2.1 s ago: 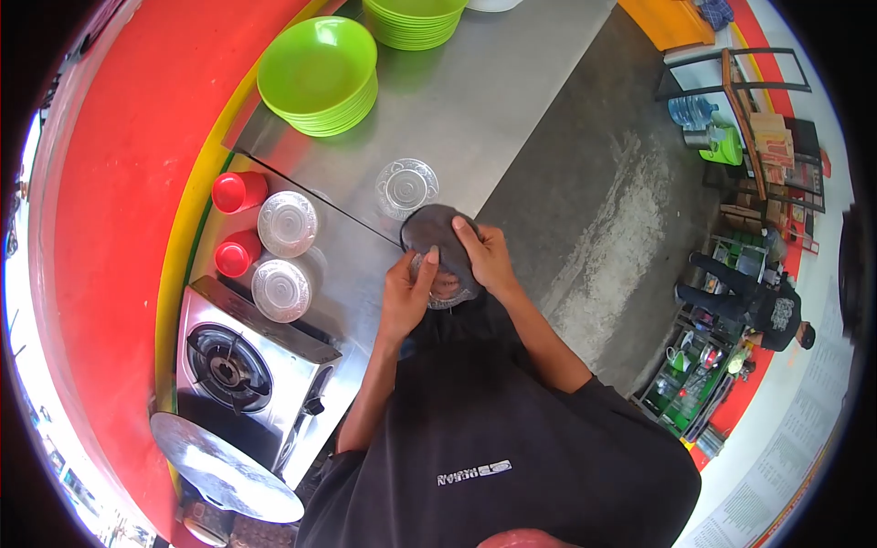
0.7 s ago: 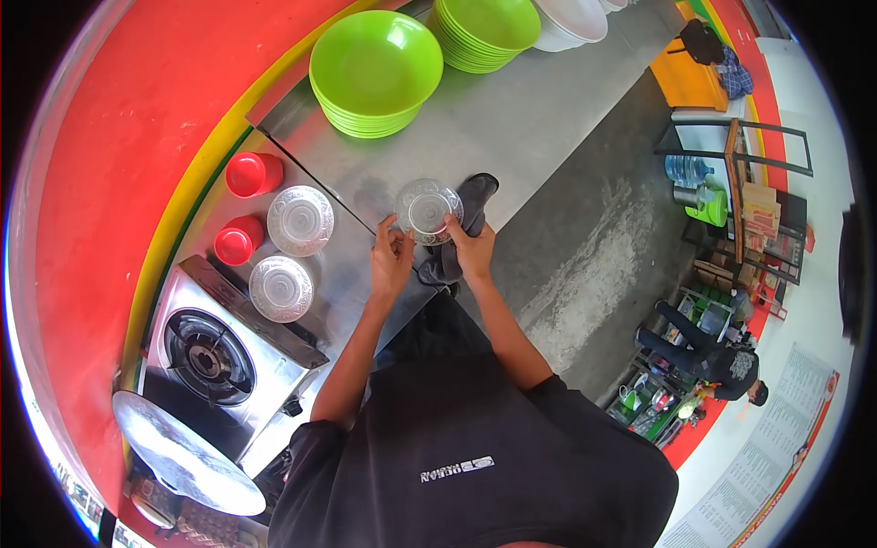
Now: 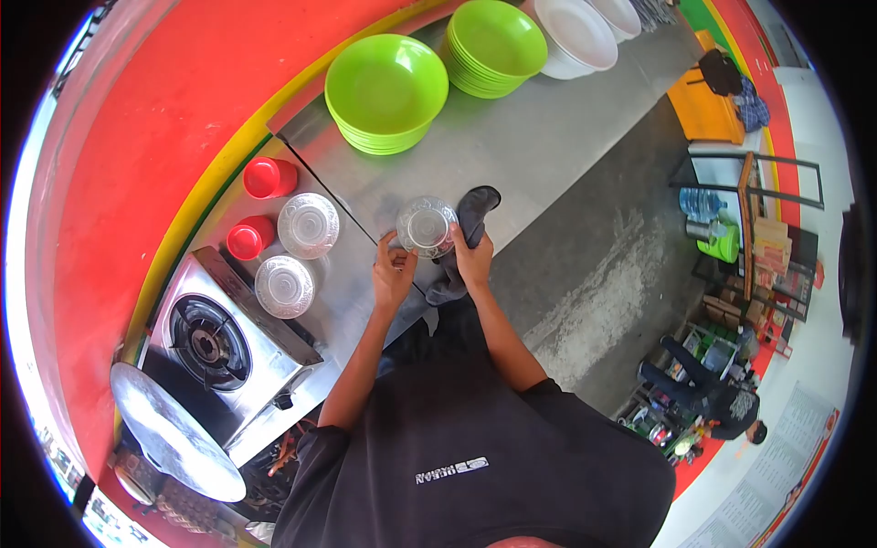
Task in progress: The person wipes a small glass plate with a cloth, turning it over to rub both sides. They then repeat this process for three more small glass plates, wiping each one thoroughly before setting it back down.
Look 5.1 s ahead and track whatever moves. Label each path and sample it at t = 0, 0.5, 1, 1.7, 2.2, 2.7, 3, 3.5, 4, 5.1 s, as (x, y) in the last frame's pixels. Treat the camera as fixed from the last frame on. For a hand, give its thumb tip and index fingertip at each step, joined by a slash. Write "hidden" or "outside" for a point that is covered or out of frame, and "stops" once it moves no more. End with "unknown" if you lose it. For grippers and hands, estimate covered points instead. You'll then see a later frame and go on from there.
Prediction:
dark gray cloth: (466, 233) (472, 207) (476, 195) (465, 171) (465, 170) (468, 171) (490, 192) (376, 249) (414, 252) (352, 344)
small glass plate: (426, 227) (432, 217) (435, 216) (428, 192) stops
small glass plate: (308, 225) (308, 225) (308, 225) (308, 225) (308, 225) (308, 225) (308, 225) (307, 222) (347, 232) (361, 358)
left hand: (415, 250)/(398, 233) (419, 240)/(402, 227) (417, 235)/(405, 223) (422, 215)/(401, 211) (419, 215)/(395, 200) (427, 216)/(396, 206) (366, 249)/(372, 238) (313, 240)/(341, 237) (347, 260)/(372, 271) (314, 318)/(376, 298)
right hand: (452, 226)/(458, 225) (458, 215)/(470, 216) (469, 217)/(477, 211) (460, 189)/(467, 193) (459, 189)/(465, 191) (461, 182)/(468, 187) (478, 183)/(474, 186) (365, 249)/(367, 247) (408, 239)/(406, 238) (351, 350)/(332, 330)

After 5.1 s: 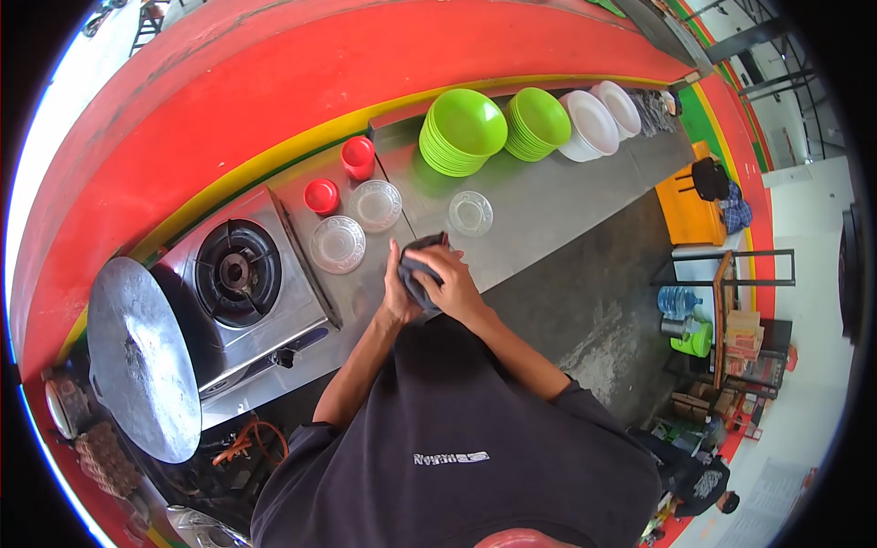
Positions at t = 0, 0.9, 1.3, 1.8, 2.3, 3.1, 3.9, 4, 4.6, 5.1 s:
dark gray cloth: (419, 270) (428, 274) (454, 282) (458, 265) (441, 298) (460, 310) (458, 305) (454, 311) (452, 303) (458, 303)
small glass plate: (422, 284) (422, 270) (445, 250) (447, 259) (440, 252) (433, 282) (441, 288) (437, 296) (434, 291) (446, 286)
left hand: (395, 242)/(447, 241) (402, 247)/(437, 228) (433, 247)/(446, 214) (435, 247)/(454, 222) (412, 241)/(443, 216) (390, 246)/(413, 271) (422, 249)/(421, 291) (426, 251)/(416, 288) (427, 249)/(420, 285) (429, 253)/(430, 286)
right hand: (415, 277)/(410, 252) (428, 256)/(433, 241) (452, 272)/(456, 257) (458, 250)/(467, 237) (440, 292)/(439, 273) (467, 307)/(474, 281) (479, 258)/(464, 273) (465, 266)/(454, 280) (460, 254)/(445, 264) (476, 254)/(458, 268)

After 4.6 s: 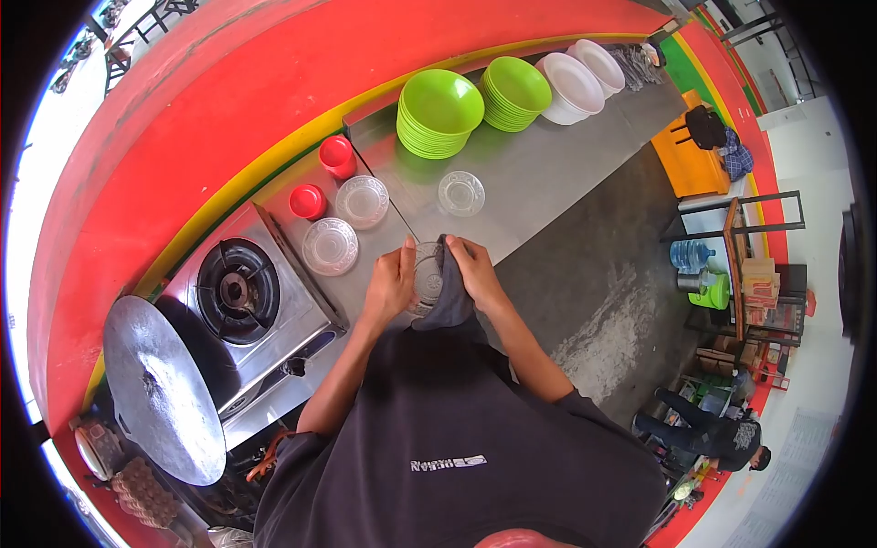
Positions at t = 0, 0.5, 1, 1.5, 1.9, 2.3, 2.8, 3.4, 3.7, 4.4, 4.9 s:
dark gray cloth: (448, 289) (455, 287) (457, 285) (442, 241) (450, 275) (482, 288) (502, 273) (499, 215) (497, 206) stops
small glass plate: (426, 279) (437, 272) (437, 274) (454, 262) (438, 262) (443, 264) (475, 241) (467, 201) (464, 195) stops
left hand: (411, 238)/(412, 275) (413, 242)/(421, 275) (415, 246)/(438, 260) (413, 250)/(442, 243) (427, 257)/(450, 276) (412, 238)/(442, 250) (471, 222)/(476, 206) (453, 191)/(446, 174) (445, 192)/(444, 175) (449, 184)/(445, 172) (449, 184)/(446, 172)
right hand: (449, 237)/(436, 250) (465, 235)/(450, 252) (467, 233)/(454, 249) (418, 268)/(421, 239) (464, 215)/(454, 239) (505, 251)/(485, 259) (495, 240)/(487, 248) (490, 193)/(491, 200) (485, 185)/(491, 188) (489, 180)/(491, 172) (490, 185)/(490, 179)

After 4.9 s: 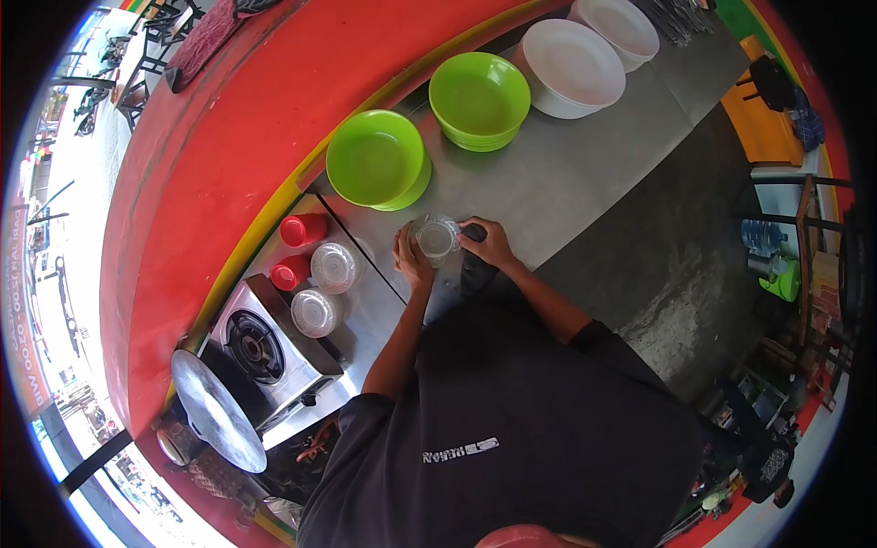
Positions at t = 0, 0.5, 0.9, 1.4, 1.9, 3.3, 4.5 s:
dark gray cloth: (474, 260) (481, 266) (481, 268) (435, 327) (384, 332) (373, 376) (372, 387)
small glass plate: (333, 267) (333, 267) (333, 267) (333, 267) (337, 269) (396, 350) (371, 370)
left hand: (414, 239)/(412, 224) (413, 245)/(410, 229) (415, 248)/(408, 231) (329, 294)/(359, 291) (342, 281)/(366, 281) (356, 339)/(400, 321) (339, 358)/(386, 340)
right hand: (459, 237)/(461, 226) (461, 242)/(463, 230) (462, 240)/(466, 232) (430, 302)/(432, 300) (381, 307)/(385, 303) (380, 384)/(375, 368) (377, 371)/(372, 365)

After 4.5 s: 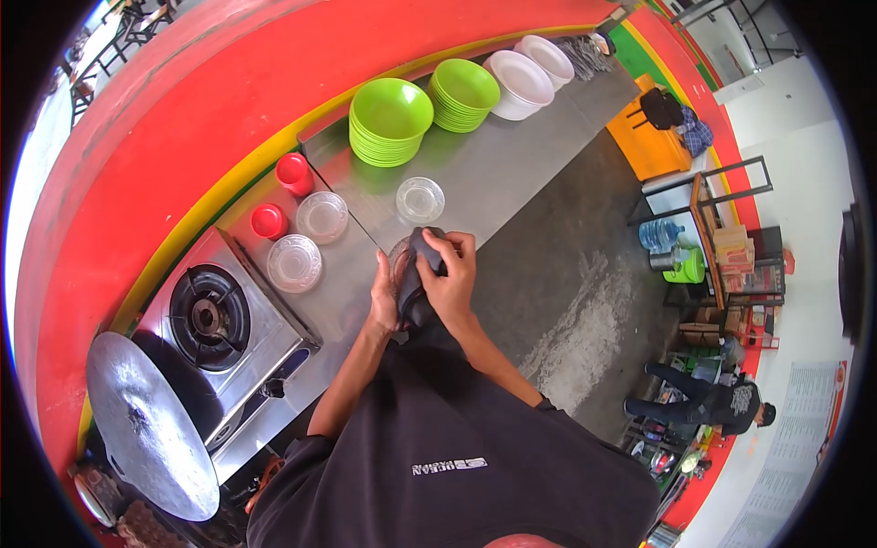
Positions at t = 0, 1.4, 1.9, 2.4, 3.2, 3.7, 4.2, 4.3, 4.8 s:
dark gray cloth: (418, 274) (447, 259) (449, 266) (427, 301) (427, 276) (440, 285) (440, 276) (430, 275) (452, 263)
small glass plate: (403, 271) (422, 265) (438, 277) (418, 314) (416, 280) (427, 287) (412, 269) (410, 274) (434, 301)
left hand: (374, 251)/(416, 240) (386, 244)/(404, 275) (418, 242)/(418, 280) (439, 270)/(413, 290) (403, 250)/(404, 289) (413, 259)/(429, 279) (390, 253)/(423, 256) (389, 252)/(423, 255) (417, 272)/(444, 282)
right hand: (422, 256)/(428, 233) (459, 247)/(452, 246) (483, 238)/(464, 254) (449, 262)/(428, 280) (454, 243)/(430, 255) (458, 252)/(448, 261) (414, 308)/(429, 280) (409, 299)/(423, 274) (452, 246)/(446, 253)

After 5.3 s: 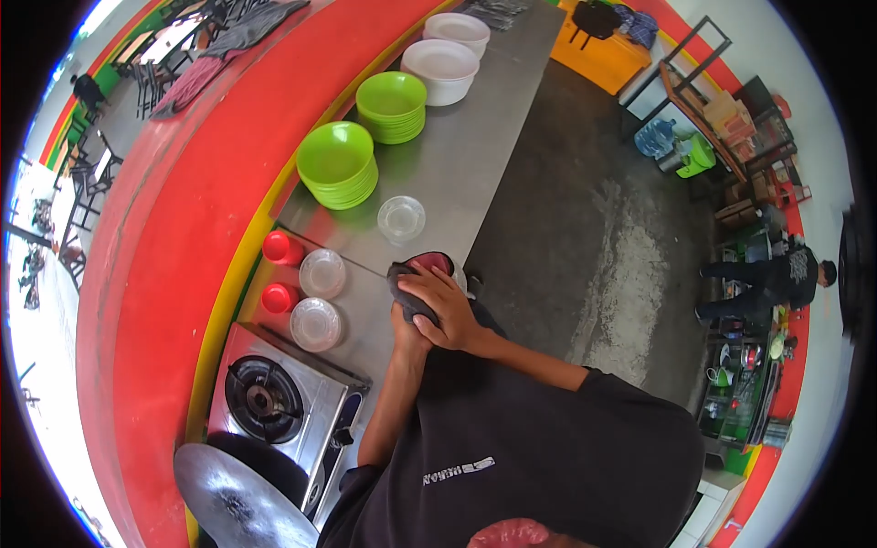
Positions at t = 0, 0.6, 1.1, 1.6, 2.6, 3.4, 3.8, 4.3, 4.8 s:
dark gray cloth: (418, 285) (423, 263) (455, 290) (444, 250) (432, 220) (445, 237) (431, 267) (413, 289) (418, 273)
small glass plate: (421, 289) (405, 268) (415, 255) (414, 236) (404, 208) (402, 212) stops
small glass plate: (322, 273) (322, 273) (322, 273) (322, 273) (322, 273) (322, 273) (322, 273) (323, 274) (380, 269)
left hand: (395, 282)/(415, 269) (403, 261)/(416, 264) (397, 246)/(410, 258) (394, 233)/(374, 220) (385, 213)/(381, 201) (387, 217)/(379, 207) (350, 259)/(368, 258) (333, 281)/(353, 273) (384, 287)/(404, 299)
right hand: (418, 312)/(412, 281) (419, 236)/(423, 223) (456, 255)/(443, 279) (436, 228)/(429, 229) (420, 202)/(432, 206) (439, 212)/(440, 217) (426, 245)/(430, 247) (405, 268)/(412, 270) (423, 248)/(421, 250)

